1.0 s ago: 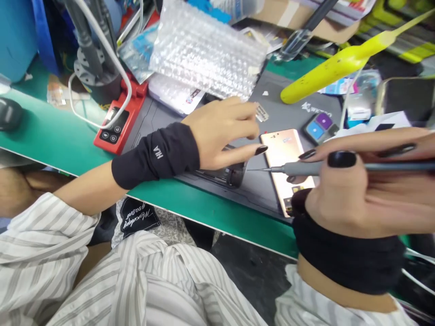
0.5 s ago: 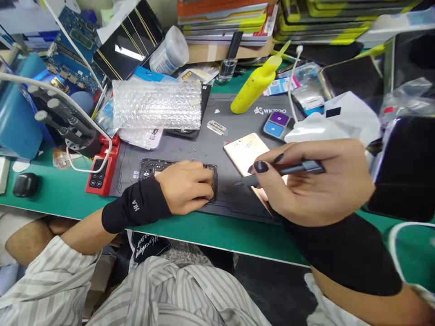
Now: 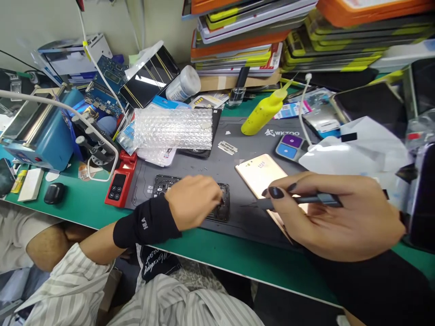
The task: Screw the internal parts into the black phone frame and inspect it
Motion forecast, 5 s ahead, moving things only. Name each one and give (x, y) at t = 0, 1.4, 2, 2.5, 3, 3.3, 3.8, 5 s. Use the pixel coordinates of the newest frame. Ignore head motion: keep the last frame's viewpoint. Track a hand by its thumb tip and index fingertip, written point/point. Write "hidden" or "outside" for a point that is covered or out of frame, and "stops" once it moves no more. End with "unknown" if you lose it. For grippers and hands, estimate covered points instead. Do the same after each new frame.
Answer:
gray precision screwdriver: hidden (275, 222) (259, 274) (322, 252) (292, 240) (277, 234) (243, 221) (254, 236)
left hand: (214, 197)/(211, 200) (213, 208)/(217, 204) (221, 217)/(218, 201) (222, 218)/(217, 198) (218, 225)/(215, 206) (217, 226)/(216, 206) (221, 228)/(215, 205) (230, 235)/(225, 200)

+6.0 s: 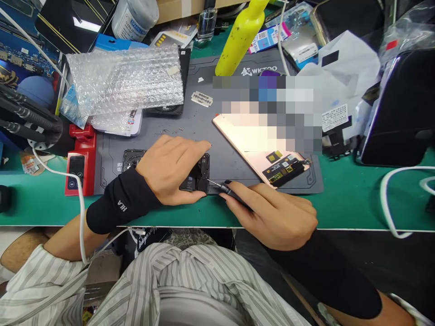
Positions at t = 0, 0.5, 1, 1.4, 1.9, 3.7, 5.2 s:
gray precision screwdriver: (235, 194) (239, 195) (245, 197) (246, 196) (233, 185) (310, 148) (310, 148)
black phone frame: (167, 171) (167, 171) (167, 171) (167, 171) (167, 171) (167, 171) (198, 132)
small black internal cover piece: (204, 172) (203, 169) (204, 146) (197, 141) (195, 143) (174, 182) hidden
white charging cable: (76, 179) (76, 179) (76, 179) (76, 179) (76, 179) (80, 205) (60, 196)
left hand: (207, 191)/(211, 151) (203, 188)/(210, 146) (207, 141)/(202, 142) (190, 128)/(192, 129) (185, 127)/(189, 127) (72, 249)/(96, 246) unknown
right hand: (223, 191)/(230, 185) (225, 189)/(232, 184) (229, 189)/(236, 184) (229, 189)/(236, 185) (227, 179)/(224, 170) (217, 186)/(217, 151) (204, 91)/(143, 145)

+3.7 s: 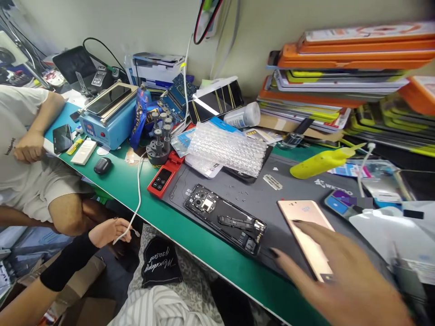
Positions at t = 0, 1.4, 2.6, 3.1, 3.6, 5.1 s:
black phone frame: (224, 219) (275, 198) hidden hidden (273, 206) (280, 205)
white charging cable: (139, 192) (137, 177) stops
right hand: (282, 248)/(293, 221) (316, 180)/(244, 184) unknown

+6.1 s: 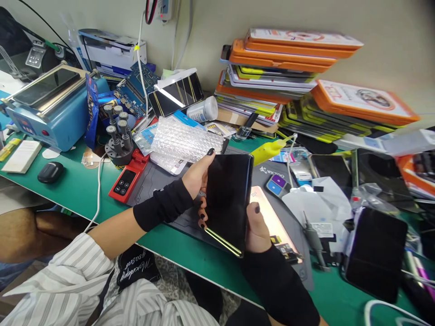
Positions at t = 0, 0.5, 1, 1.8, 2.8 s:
left hand: (215, 145)/(221, 177) (216, 143)/(219, 173) (216, 143)/(219, 172) (214, 144)/(215, 174) (213, 145)/(230, 164)
right hand: (249, 199)/(209, 186) (262, 191)/(208, 191) stops

